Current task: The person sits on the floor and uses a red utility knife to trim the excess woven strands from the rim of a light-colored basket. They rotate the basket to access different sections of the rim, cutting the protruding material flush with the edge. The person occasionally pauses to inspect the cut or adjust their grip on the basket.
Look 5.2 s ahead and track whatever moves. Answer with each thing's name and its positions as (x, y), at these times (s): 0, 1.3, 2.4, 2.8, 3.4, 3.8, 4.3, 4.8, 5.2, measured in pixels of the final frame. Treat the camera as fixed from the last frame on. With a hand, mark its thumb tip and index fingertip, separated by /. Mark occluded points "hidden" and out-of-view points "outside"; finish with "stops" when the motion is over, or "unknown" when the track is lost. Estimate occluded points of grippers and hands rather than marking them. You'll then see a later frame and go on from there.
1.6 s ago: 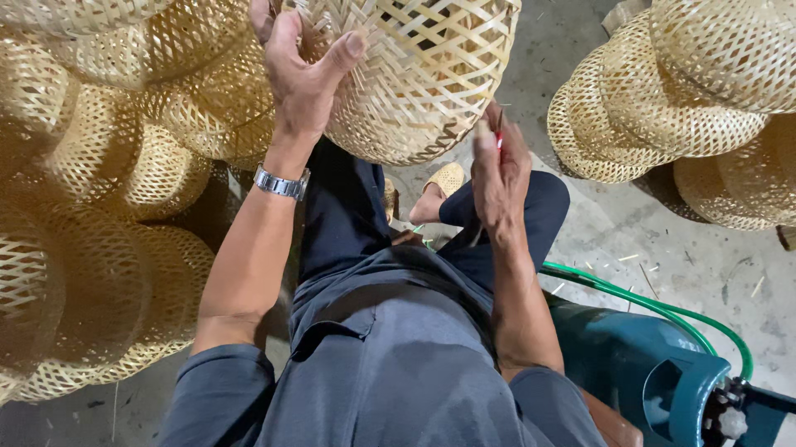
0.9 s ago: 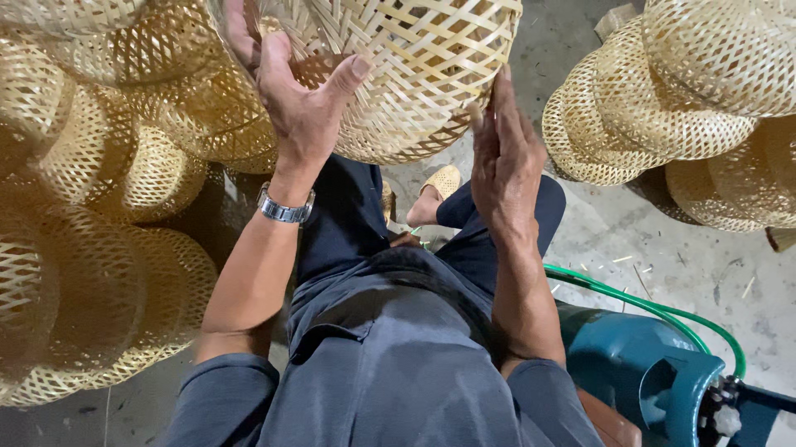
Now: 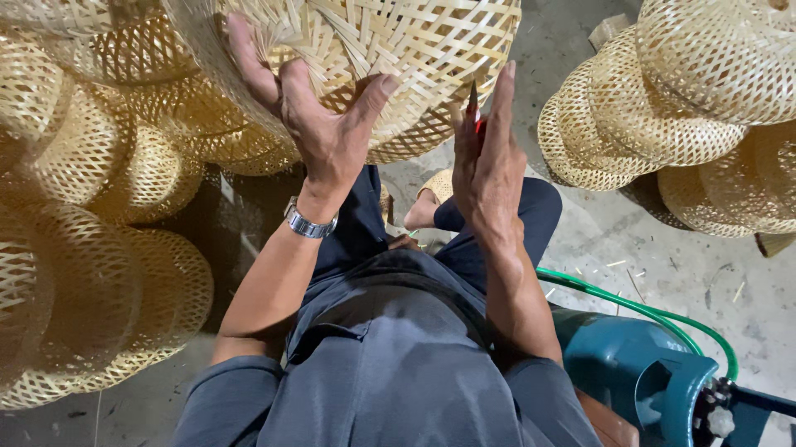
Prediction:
woven bamboo basket: (354, 60) (352, 65) (361, 71) (363, 72) (363, 73) (368, 76) (364, 71) (353, 66) (352, 65)
red utility knife: (479, 127) (506, 157) (478, 129) (466, 124) (457, 119) (508, 166) (511, 187) (451, 161) (449, 160)
left hand: (388, 82)/(316, 57) (380, 90)/(317, 62) (396, 86)/outside (395, 98)/outside (406, 97)/(330, 10) (407, 96)/(339, 18) (399, 93)/(328, 3) (416, 96)/(342, 44) (416, 92)/(342, 51)
right hand: (460, 117)/(515, 72) (506, 125)/(535, 92) (458, 139)/(492, 77) (445, 135)/(475, 70) (438, 139)/(464, 73) (446, 138)/(444, 94) (531, 118)/(545, 84) (452, 129)/(450, 125) (457, 120)/(452, 126)

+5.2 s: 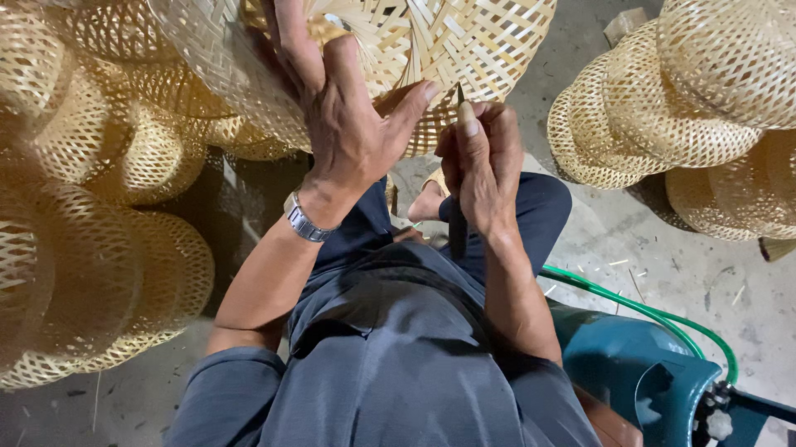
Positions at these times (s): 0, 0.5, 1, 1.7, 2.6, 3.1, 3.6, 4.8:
woven bamboo basket: (367, 52) (365, 51) (439, 68) (413, 56) (401, 20) (421, 9) (187, 239) (259, 249)
red utility knife: (460, 155) (457, 160) (554, 148) (460, 194) (453, 223) (458, 228) (448, 217) (452, 237)
left hand: (431, 83)/(358, 37) (436, 85)/(368, 55) (423, 86)/(364, 31) (434, 54)/(376, 36) (442, 86)/(394, 62) (330, 75)/(271, 63) (131, 272)/(52, 278) (273, 229)/(236, 241)
right hand: (471, 114)/(465, 120) (467, 123)/(467, 122) (542, 133)/(536, 119) (447, 178)/(440, 177) (454, 195)/(445, 198) (450, 201)/(446, 204) (438, 185)/(433, 188) (439, 205)/(438, 212)

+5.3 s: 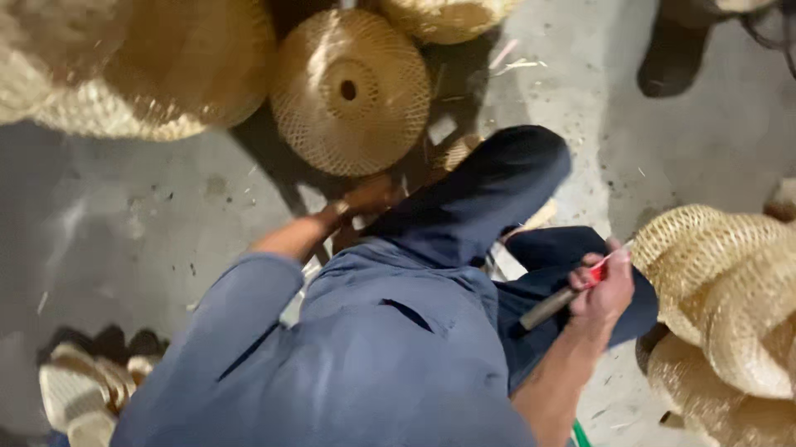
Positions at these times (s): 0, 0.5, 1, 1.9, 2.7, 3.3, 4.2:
woven bamboo basket: (756, 329) (756, 329) (756, 329) outside (675, 177) (582, 158) (589, 145)
red utility knife: (595, 274) (484, 142) (592, 165) outside hidden hidden (641, 294)
left hand: (409, 111)/(374, 90) (459, 147)/(435, 126) (446, 162)/(427, 144) (379, 97)/(360, 84) (465, 128)/(489, 66) (476, 61)/outside (686, 71)/(701, 68)
right hand: (624, 250)/(609, 236) (478, 147)/(465, 133) (582, 163)/(578, 137) outside (794, 256)/(759, 208) (709, 232)/(679, 199) (728, 271)/(733, 216)

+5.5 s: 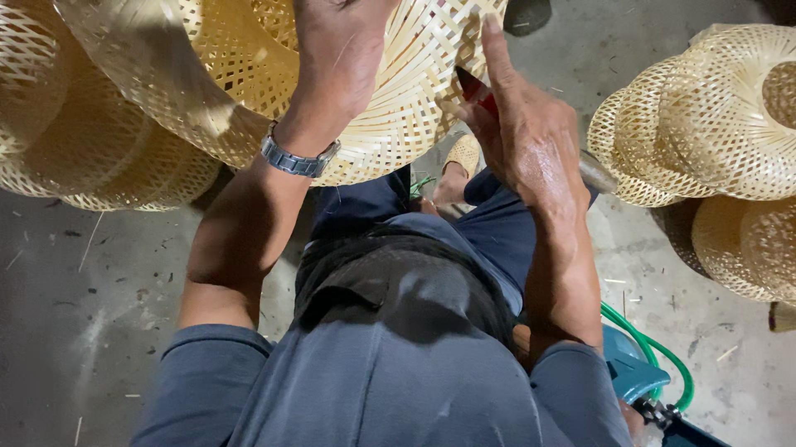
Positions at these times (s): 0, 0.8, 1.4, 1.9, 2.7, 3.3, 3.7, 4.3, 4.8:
woven bamboo basket: (286, 75) (303, 71) (342, 91) (360, 93) (349, 46) (355, 36) (353, 35) (344, 35) (350, 16)
red utility knife: (483, 97) (489, 92) (484, 113) (507, 112) (538, 111) (512, 101) (498, 109) (497, 112) (548, 88)
left hand: outside/(395, 0) outside (397, 7)/outside outside/(368, 18) outside outside outside outside/(392, 15) (401, 9)/outside
right hand: (457, 113)/(497, 30) (472, 106)/(496, 28) (479, 123)/(435, 93) (538, 77)/(540, 33) (558, 61)/(526, 61) (473, 76)/(517, 32) (442, 89)/(478, 58) (442, 90)/(472, 72) (502, 62)/(532, 28)

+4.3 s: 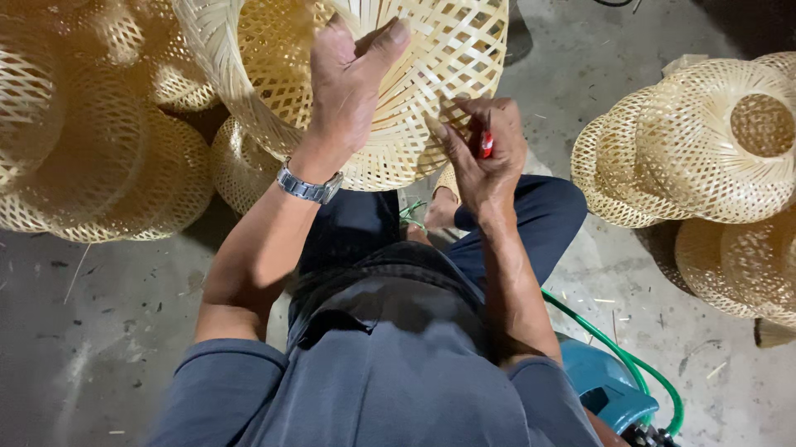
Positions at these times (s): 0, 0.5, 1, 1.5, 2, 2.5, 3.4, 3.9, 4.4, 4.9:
woven bamboo basket: (342, 77) (347, 63) (347, 68) (359, 63) (351, 66) (345, 73) (348, 69) (352, 70) (353, 67) (361, 66)
red utility knife: (486, 144) (532, 123) (493, 119) (548, 126) (525, 137) (505, 133) (520, 150) (517, 135) (503, 137) (546, 141)
left hand: (402, 32)/(387, 59) (395, 57)/(400, 18) (389, 71)/(381, 73) (383, 93)/(389, 46) (378, 45)/(382, 23) (403, 59)/(397, 33) (397, 70)/(400, 24) (401, 80)/(403, 51) (396, 81)/(403, 42) (394, 89)/(405, 53)
right hand: (434, 124)/(462, 108) (489, 99)/(515, 70) (470, 110)/(481, 70) (506, 116)/(553, 57) (489, 115)/(510, 81) (473, 118)/(493, 87) (488, 121)/(505, 94) (486, 130)/(492, 88) (475, 137)/(475, 89) (503, 111)/(523, 96)

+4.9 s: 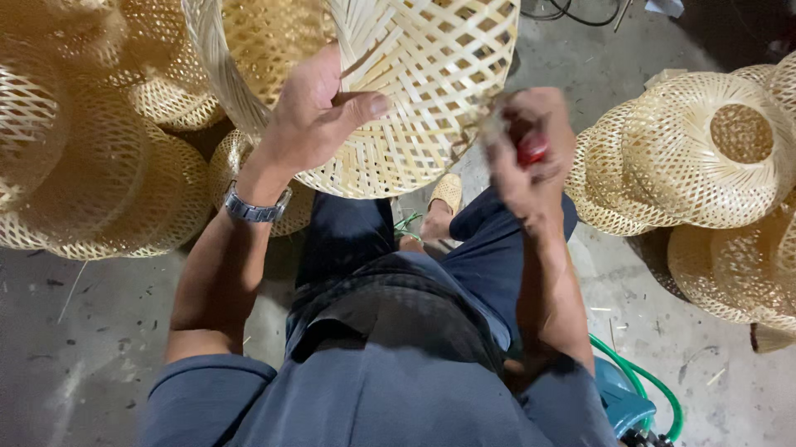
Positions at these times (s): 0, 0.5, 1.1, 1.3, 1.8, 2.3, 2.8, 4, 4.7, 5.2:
woven bamboo basket: (352, 81) (356, 80) (359, 76) (356, 74) (360, 78) (341, 78) (355, 92) (384, 85) (365, 114) (362, 115)
red utility knife: (531, 149) (510, 132) (513, 140) (514, 146) (510, 148) (510, 146) (497, 131) (536, 120) (541, 117) (513, 158)
left hand: (384, 102)/(393, 68) (369, 50)/(371, 28) (378, 74)/(374, 48) (379, 75)/(376, 40) (385, 90)/(363, 73) (358, 27)/(365, 19) (387, 41)/(388, 2) (397, 52)/(412, 42) (410, 96)/(399, 25) (389, 107)/(360, 123)
right hand: (490, 121)/(508, 106) (473, 117)/(480, 82) (457, 133)/(486, 101) (453, 140)/(489, 108) (447, 154)/(480, 111) (472, 126)/(486, 95) (475, 137)/(468, 95) (514, 96)/(502, 100) (521, 99)/(516, 87) (501, 133)/(495, 143)

